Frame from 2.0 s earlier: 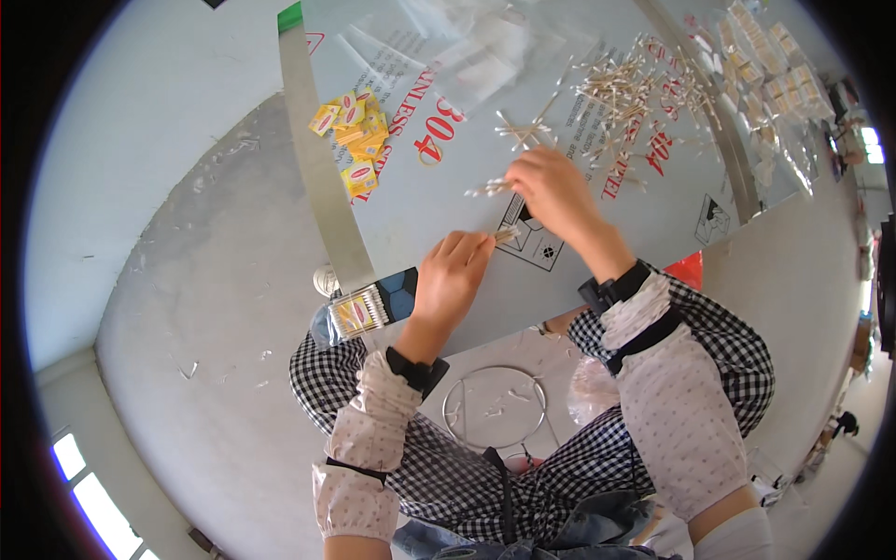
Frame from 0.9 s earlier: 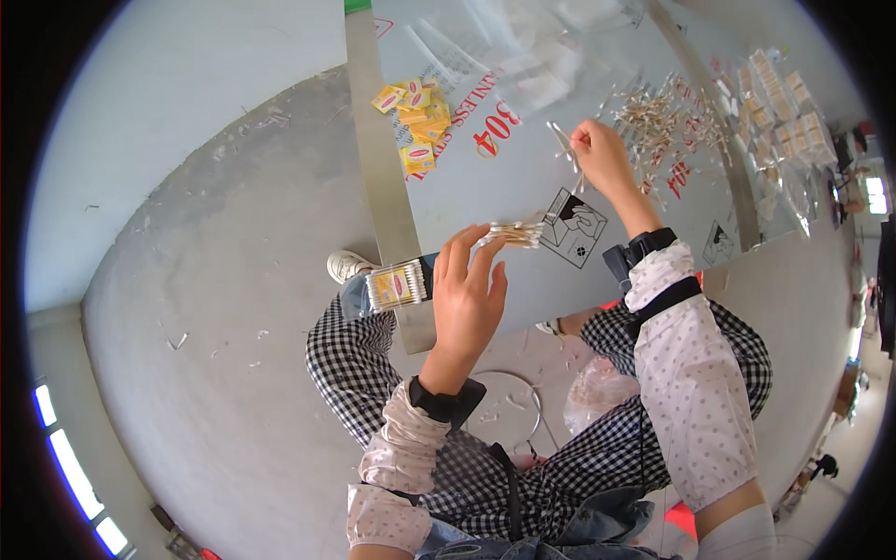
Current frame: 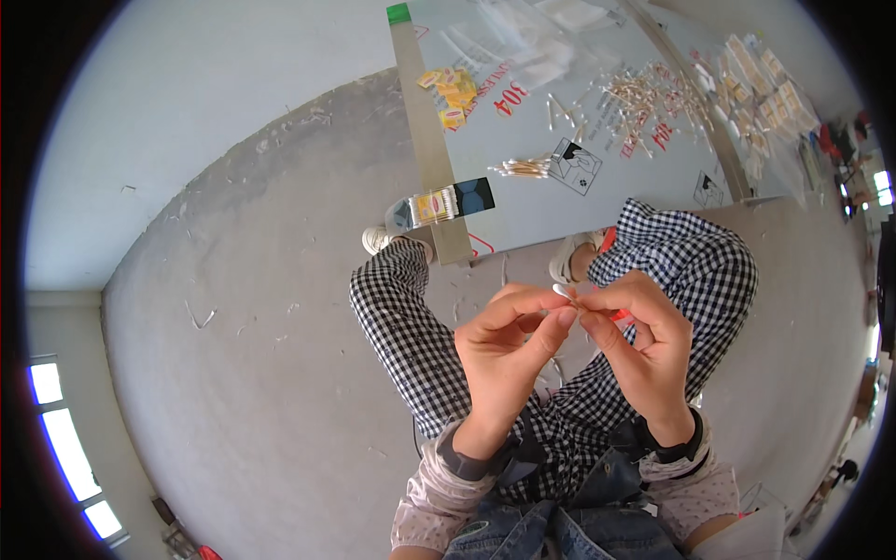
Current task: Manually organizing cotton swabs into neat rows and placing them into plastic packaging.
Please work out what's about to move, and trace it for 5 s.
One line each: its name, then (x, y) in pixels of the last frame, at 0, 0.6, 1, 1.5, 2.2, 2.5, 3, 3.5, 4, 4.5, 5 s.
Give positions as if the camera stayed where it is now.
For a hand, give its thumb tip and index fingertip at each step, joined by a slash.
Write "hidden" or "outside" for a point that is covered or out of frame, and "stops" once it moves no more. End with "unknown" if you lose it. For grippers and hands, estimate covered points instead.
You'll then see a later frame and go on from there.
bunch of cotton swabs: (525, 168) (525, 168) (525, 168) (525, 168) (525, 168) (525, 168) (525, 168) (525, 168) (526, 185) (526, 204) (525, 213)
single cotton swab: (573, 298) (587, 290) (579, 296) (583, 298) (586, 303) (601, 291) (588, 183) hidden hidden hidden hidden
left hand: (569, 319)/(564, 294) (558, 319)/(555, 314) (570, 314)/(569, 290) (564, 309)/(572, 298) (566, 323)/(559, 318) (543, 343)/(536, 340) (498, 286)/(495, 260) (514, 196)/(499, 154) (553, 215)/(513, 163) (549, 233)/(511, 181) (552, 242)/(514, 193)
right hand: (584, 314)/(583, 299) (592, 305)/(588, 293) (588, 305)/(590, 293) (590, 307)/(593, 292) (583, 315)/(591, 301) (599, 308)/(604, 290) (600, 188)/(602, 184) (532, 155)/(527, 148) (602, 161)/(601, 156) (710, 253)/(716, 255) (580, 189)/(580, 179)

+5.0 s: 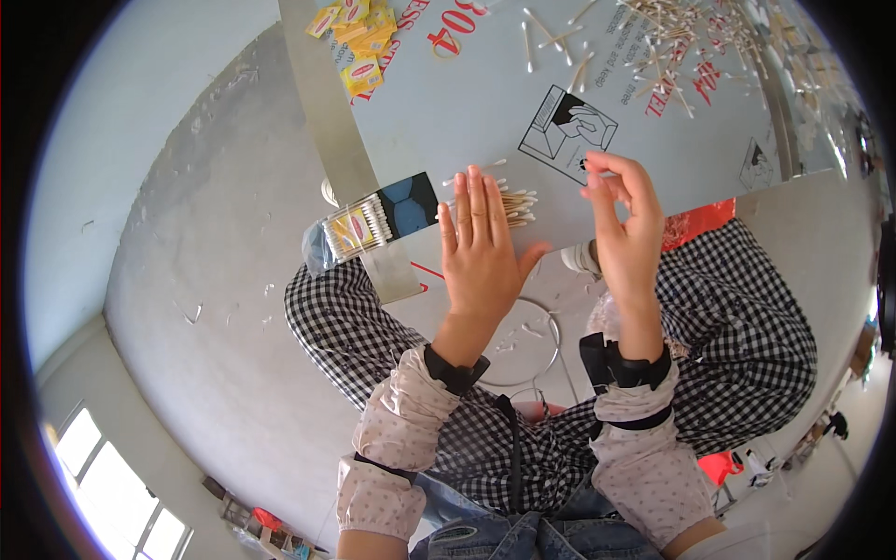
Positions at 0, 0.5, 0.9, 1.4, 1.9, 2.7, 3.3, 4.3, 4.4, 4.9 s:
bunch of cotton swabs: (504, 209) (501, 187) (487, 170) (490, 174) (493, 172) (490, 182) (491, 184) (496, 183) (493, 183) (487, 158)
left hand: (547, 241)/(484, 177) (545, 221)/(478, 148) (488, 222)/(405, 160) (521, 243)/(454, 178) (535, 220)/(465, 147) (516, 228)/(466, 170) (532, 279)/(501, 217) (495, 210)/(442, 166) (493, 209)/(439, 165) (424, 204)/(377, 165)
right hand: (590, 176)/(591, 158) (555, 150)/(554, 136) (537, 141)/(520, 119) unknown

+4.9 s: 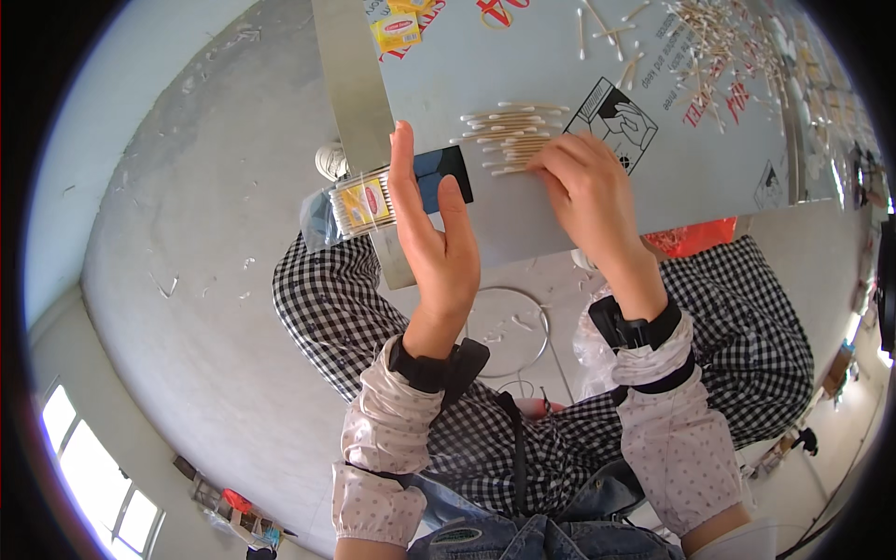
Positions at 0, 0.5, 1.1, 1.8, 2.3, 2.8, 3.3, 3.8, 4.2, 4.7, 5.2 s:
single cotton swab: hidden hidden (580, 32) (580, 32) (573, 58) (576, 37) (576, 37) (506, 51) hidden hidden hidden
single cotton swab: hidden hidden hidden hidden (528, 61) (528, 61) (527, 122) (512, 123) (489, 92) hidden hidden
single cotton swab: hidden hidden hidden hidden (526, 77) (526, 77) (526, 77) (526, 77) (526, 77) (520, 99) hidden
left hand: (450, 181)/(403, 129) (421, 124)/(396, 91) (427, 93)/(424, 59) (424, 138)/(416, 96) (452, 134)/(449, 84) (524, 130)/(515, 88) (511, 144)/(506, 120) (519, 130)/(508, 128) (488, 93)/(484, 85) (497, 128)/(491, 119) (504, 112)/(493, 90)
right hand: (553, 176)/(541, 168) (548, 191)/(540, 178) (565, 88)/(557, 58) (609, 99)/(581, 71) (592, 117)/(561, 82) (546, 88)/(550, 75) (603, 71)/(583, 56) (550, 49)/(549, 49) (565, 89)/(555, 85) (550, 107)/(540, 110) (584, 108)/(579, 91)

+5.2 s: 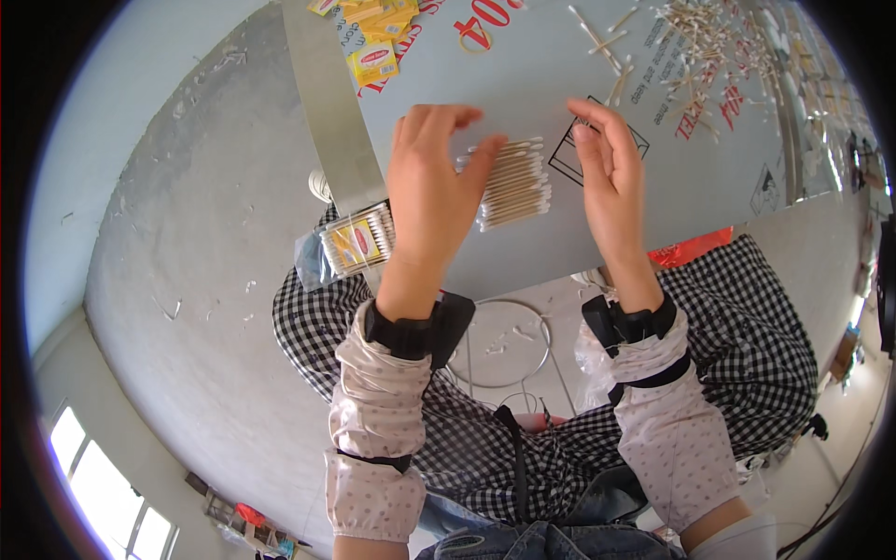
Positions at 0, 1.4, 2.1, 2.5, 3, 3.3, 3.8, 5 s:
bunch of cotton swabs: (508, 183) (501, 161) (503, 161) (510, 158) (510, 158) (510, 158) (507, 161) (513, 166)
left hand: (488, 139)/(475, 116) (565, 206)/(503, 122) (429, 184)/(418, 118) (379, 184)/(385, 132) (564, 267)/(546, 259) (547, 240)/(524, 206) (556, 245)/(495, 151) (564, 238)/(500, 150)
right hand: (568, 130)/(564, 110) (625, 178)/(609, 145) (611, 149)/(557, 103) (667, 183)/(613, 181) (615, 147)/(603, 170) (594, 146)/(590, 168) (560, 187)/(558, 189) (560, 165)/(558, 164)

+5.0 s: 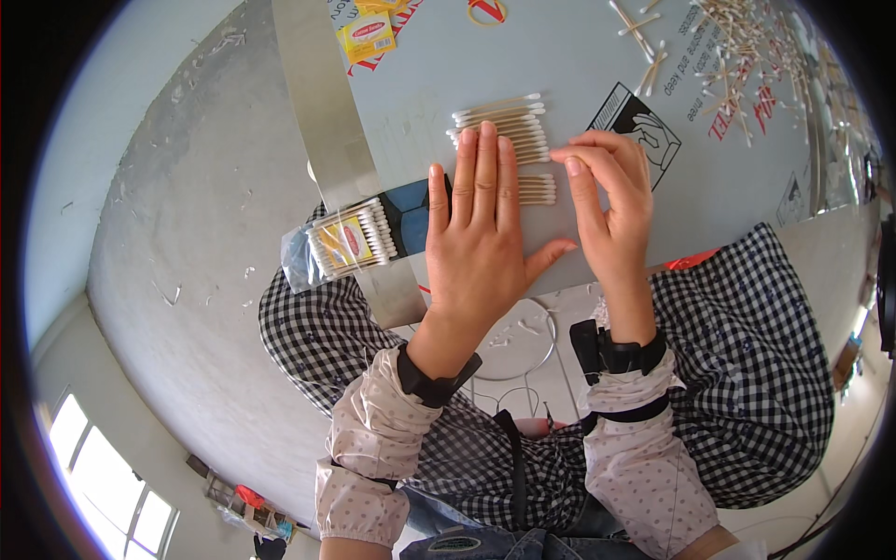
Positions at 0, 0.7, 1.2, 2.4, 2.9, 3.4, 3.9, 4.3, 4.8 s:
bunch of cotton swabs: (512, 161) (514, 165) (515, 167) (503, 194) (501, 198) (492, 205) (492, 208) (447, 225) (426, 213)
small bunch of cotton swabs: (498, 109) (498, 109) (498, 109) (498, 109) (499, 85) (490, 73) stops
right hand: (568, 161)/(565, 160) (561, 151)/(558, 148) (558, 140)/(554, 139) (542, 140)/(547, 131) (509, 138)/(526, 138) (506, 146)/(509, 126) (510, 145)/(492, 102) (472, 168)/(443, 119) (454, 143)/(417, 100)

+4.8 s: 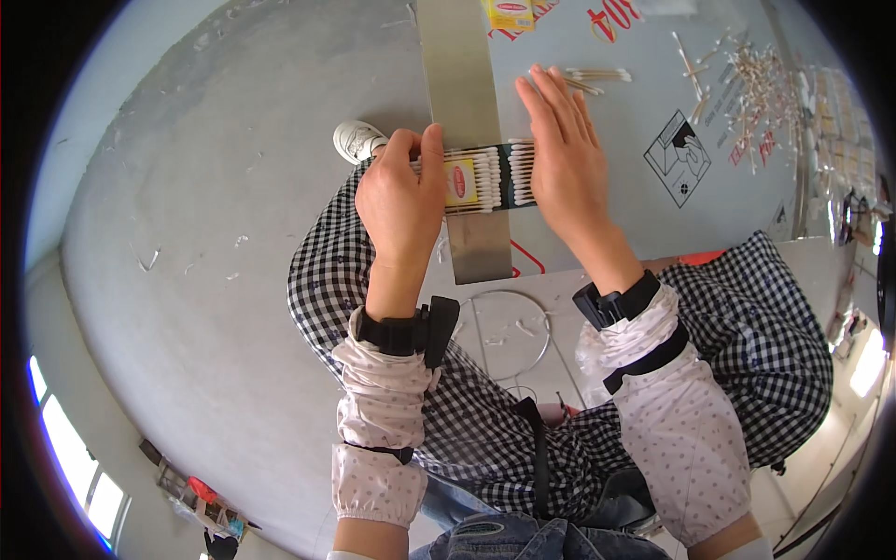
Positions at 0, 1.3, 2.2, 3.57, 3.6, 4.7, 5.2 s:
bunch of cotton swabs: (529, 174) (533, 171) (549, 170) (537, 179) (538, 177) (534, 168) (534, 168)
left hand: (436, 134)/(424, 155) (517, 204)/(499, 144) (599, 271)/(571, 193) (596, 260)/(584, 210) (598, 258)/(584, 209) (556, 245)/(566, 199) (558, 246)/(574, 210)
right hand: (545, 127)/(529, 82) (543, 118)/(548, 73) (597, 176)/(594, 149) (543, 183)/(531, 166) (545, 183)/(534, 165) (774, 265)/(780, 248) (656, 135)/(658, 121)

